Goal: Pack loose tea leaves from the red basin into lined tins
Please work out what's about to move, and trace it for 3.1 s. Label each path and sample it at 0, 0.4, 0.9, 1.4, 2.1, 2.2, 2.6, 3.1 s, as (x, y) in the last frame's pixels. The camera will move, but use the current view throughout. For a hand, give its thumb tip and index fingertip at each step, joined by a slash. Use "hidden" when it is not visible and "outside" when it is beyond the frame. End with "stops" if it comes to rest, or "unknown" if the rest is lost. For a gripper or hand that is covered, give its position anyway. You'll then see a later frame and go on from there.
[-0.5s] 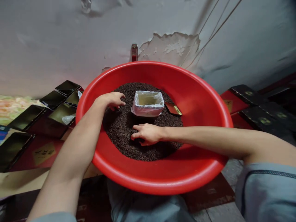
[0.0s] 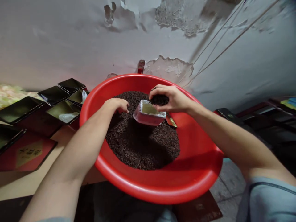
handful of dark tea leaves: hidden hidden hidden hidden (147, 141) (149, 132) (155, 101) (153, 107)
left hand: (127, 113)/(128, 108) (127, 114)/(128, 109) (128, 114)/(129, 109) (127, 114)/(129, 108) (127, 115)/(129, 110) (128, 115)/(129, 110) (136, 102)/(140, 101) (130, 120)/(125, 103)
right hand: (154, 108)/(149, 102) (151, 105)/(148, 103) (158, 153)/(138, 141) (156, 158)/(142, 145) (150, 149)/(139, 139) (150, 141)/(141, 131) (154, 111)/(147, 100) (151, 112)/(145, 107)

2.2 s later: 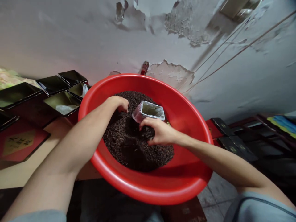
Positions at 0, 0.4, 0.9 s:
handful of dark tea leaves: (148, 132) (157, 102) (154, 108)
left hand: (127, 113)/(129, 109) (137, 101)/(141, 100) (128, 118)/(125, 101)
right hand: (148, 141)/(140, 130) (154, 111)/(149, 100) (151, 112)/(147, 106)

